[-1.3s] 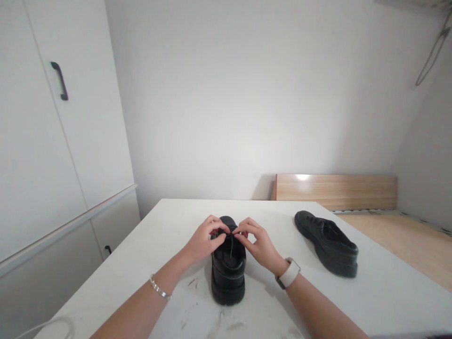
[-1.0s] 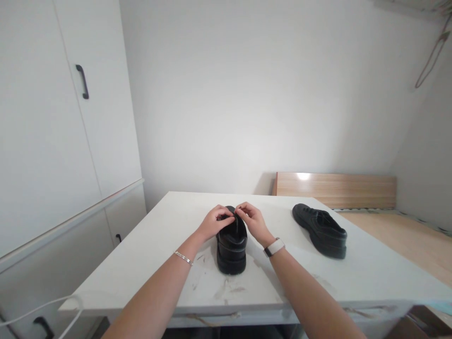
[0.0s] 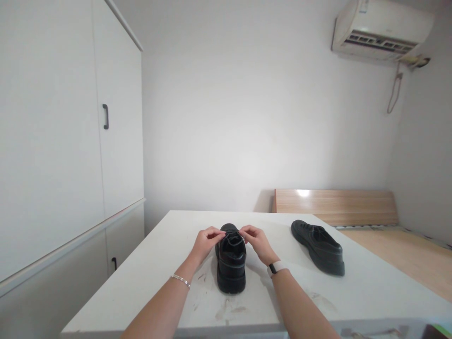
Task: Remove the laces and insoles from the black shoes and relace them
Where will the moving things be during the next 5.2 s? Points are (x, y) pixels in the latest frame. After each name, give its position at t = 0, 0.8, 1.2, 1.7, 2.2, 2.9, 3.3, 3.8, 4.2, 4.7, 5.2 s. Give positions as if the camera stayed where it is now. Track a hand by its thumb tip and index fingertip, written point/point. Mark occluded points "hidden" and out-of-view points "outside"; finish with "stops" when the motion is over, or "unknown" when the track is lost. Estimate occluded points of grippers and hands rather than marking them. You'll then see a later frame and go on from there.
left hand: (224, 233)/(225, 232) (220, 223)/(222, 221) (219, 221)/(220, 222) (219, 225)/(222, 228) (226, 230)/(225, 228) (221, 229)/(222, 227) (215, 225)/(218, 221) (215, 227)/(215, 225) (218, 232)/(219, 230) (212, 223)/(216, 223) (210, 221)/(217, 224)
right hand: (239, 231)/(239, 232) (246, 223)/(243, 221) (247, 223)/(243, 222) (239, 231)/(237, 232) (239, 229)/(238, 228) (241, 229)/(240, 227) (245, 226)/(243, 223) (248, 223)/(246, 222) (251, 223)/(248, 221) (255, 222)/(250, 221) (264, 220)/(259, 217)

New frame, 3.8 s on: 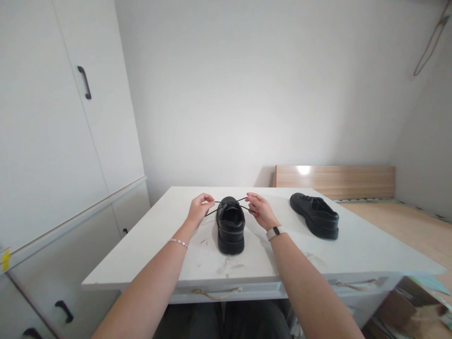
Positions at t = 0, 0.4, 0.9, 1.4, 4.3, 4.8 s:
right hand: (248, 195)/(246, 194) (251, 195)/(248, 193) (255, 193)/(250, 192) (263, 191)/(259, 188) unknown

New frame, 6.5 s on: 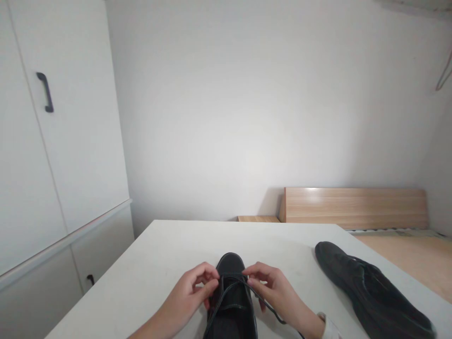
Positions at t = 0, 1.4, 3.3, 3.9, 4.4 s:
black leather shoe: (231, 303) (231, 303) (235, 308) (239, 323) (241, 321)
black shoelace: (232, 284) (232, 272) (146, 319) (116, 315) (116, 315)
left hand: (221, 279)/(221, 294) (208, 276)/(205, 285) (173, 271)/(162, 286) (232, 308)/(237, 273) (226, 293)/(234, 273)
right hand: (245, 279)/(242, 279) (261, 268)/(261, 275) (238, 273)/(229, 278) (245, 322)/(241, 331) outside

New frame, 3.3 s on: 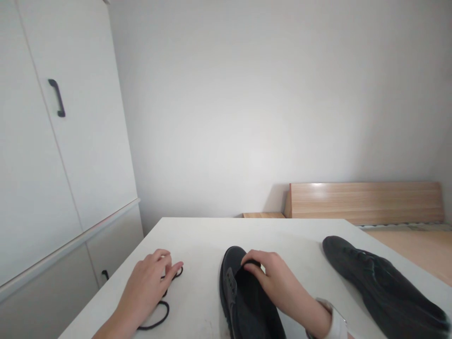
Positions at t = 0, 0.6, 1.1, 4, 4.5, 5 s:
black leather shoe: (246, 299) (250, 315) (249, 312) (155, 247) stops
black leather shoe: (381, 286) (381, 286) (381, 286) hidden (250, 297) (250, 297)
black shoelace: (162, 306) (140, 296) stops
black shoelace: (367, 260) (367, 260) (367, 260) (367, 260) (250, 274) (251, 281)
left hand: (185, 264)/(175, 278) (243, 297)/(246, 265) (237, 283)/(244, 265) (157, 220)/(160, 226) (222, 264)/(224, 268) (240, 297)/(251, 297)
right hand: (247, 265)/(239, 270) (257, 310)/(253, 318) (268, 337)/outside unknown

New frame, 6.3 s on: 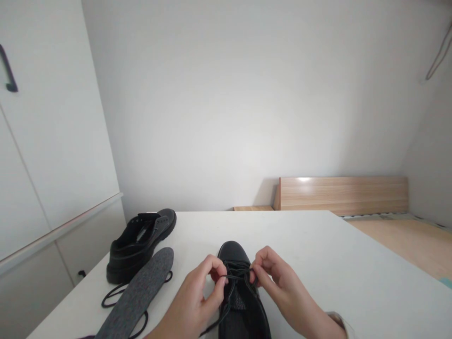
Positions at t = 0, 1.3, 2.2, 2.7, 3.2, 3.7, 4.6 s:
black shoelace: (238, 276) (238, 275) (237, 271) (239, 269) (238, 271) (237, 269) (238, 266)
left hand: (223, 277)/(224, 283) (232, 277)/(224, 281) (223, 274)/(213, 290) (200, 251)/(199, 277) (227, 268)/(223, 272) (220, 259)/(220, 265) (221, 264)/(216, 257)
right hand: (254, 261)/(258, 274) (246, 273)/(252, 280) (251, 264)/(257, 271) (269, 244)/(266, 251) (247, 269)/(253, 272) (249, 261)/(254, 266) (254, 272)/(259, 273)

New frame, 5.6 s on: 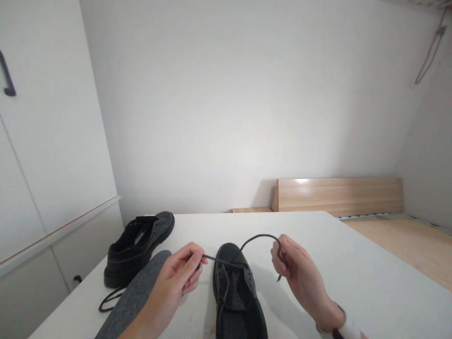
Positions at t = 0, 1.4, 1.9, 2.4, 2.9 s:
black shoelace: (239, 256) (232, 264) (230, 232) (198, 268) (146, 290)
left hand: (203, 251)/(205, 268) (210, 271)/(210, 273) (183, 239)/(182, 250) (169, 232)/(173, 241) (143, 235)/(145, 242)
right hand: (281, 240)/(285, 262) (255, 268)/(254, 268) (287, 230)/(279, 234) (264, 231)/(253, 240) (170, 307)/(157, 296)

